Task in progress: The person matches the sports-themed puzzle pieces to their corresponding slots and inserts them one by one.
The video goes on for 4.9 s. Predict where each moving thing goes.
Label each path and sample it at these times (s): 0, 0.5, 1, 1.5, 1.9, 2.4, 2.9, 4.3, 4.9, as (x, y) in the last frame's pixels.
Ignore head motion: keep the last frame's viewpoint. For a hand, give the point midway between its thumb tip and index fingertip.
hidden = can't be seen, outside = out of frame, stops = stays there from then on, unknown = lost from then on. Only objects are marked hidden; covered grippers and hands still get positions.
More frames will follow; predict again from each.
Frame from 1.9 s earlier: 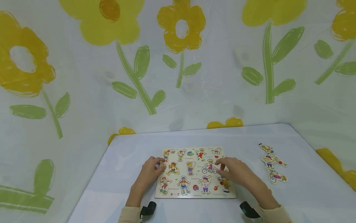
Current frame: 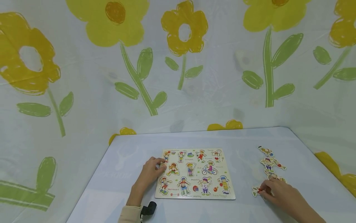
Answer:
soccer player puzzle piece: (261, 192) (261, 193) (263, 194) (263, 194) (260, 192) (248, 181) (232, 169) (200, 156) (201, 157)
right hand: (261, 195) (263, 196) (264, 196) (264, 195) (260, 192) (249, 181) (232, 170) (199, 156) (199, 156)

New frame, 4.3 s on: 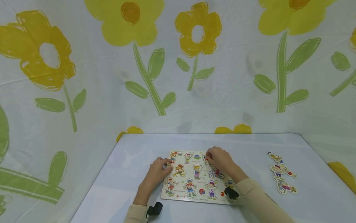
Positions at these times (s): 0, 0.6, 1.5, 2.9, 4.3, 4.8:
right hand: (206, 159) (206, 158) (207, 160) (246, 168) (281, 185) (283, 186)

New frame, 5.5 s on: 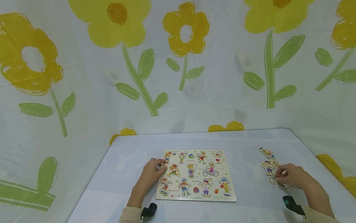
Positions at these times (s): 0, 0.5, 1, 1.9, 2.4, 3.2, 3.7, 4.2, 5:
cyclist puzzle piece: (279, 180) (279, 180) (274, 180) (252, 172) (235, 170) (217, 171) (214, 170) (211, 171) (211, 170)
right hand: (276, 181) (276, 181) (272, 179) (249, 173) (232, 171) (215, 173) (212, 172) (208, 172) (207, 172)

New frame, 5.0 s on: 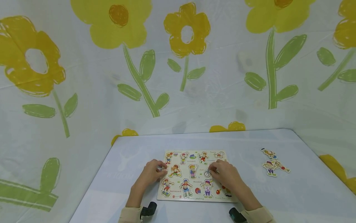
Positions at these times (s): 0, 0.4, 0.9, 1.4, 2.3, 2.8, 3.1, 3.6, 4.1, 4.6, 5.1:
baseball player puzzle piece: (270, 168) (270, 168) (270, 168) (270, 168) (270, 168) (270, 168) (270, 168) (272, 170) (272, 169) (271, 169) (258, 169)
right hand: (209, 173) (209, 173) (209, 173) (223, 168) (258, 165) (267, 166) (268, 166) (270, 169) (271, 169) (270, 170) (257, 169)

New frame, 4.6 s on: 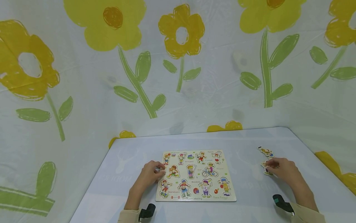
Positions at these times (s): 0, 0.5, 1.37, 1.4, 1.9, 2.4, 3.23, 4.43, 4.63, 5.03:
baseball player puzzle piece: (268, 167) (255, 168) (230, 174) (228, 174) (215, 183) (207, 187) stops
right hand: (267, 168) (254, 168) (227, 174) (226, 174) (212, 183) (204, 188) (202, 190) (206, 187) (213, 183) (226, 175)

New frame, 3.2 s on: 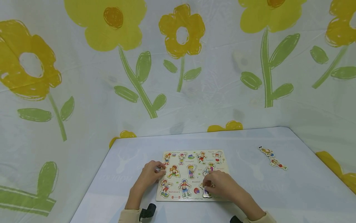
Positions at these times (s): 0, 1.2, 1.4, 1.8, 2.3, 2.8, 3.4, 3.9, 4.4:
right hand: (203, 190) (207, 187) (213, 183) (227, 175) (244, 169) (260, 164) (270, 163) (276, 166) (275, 168)

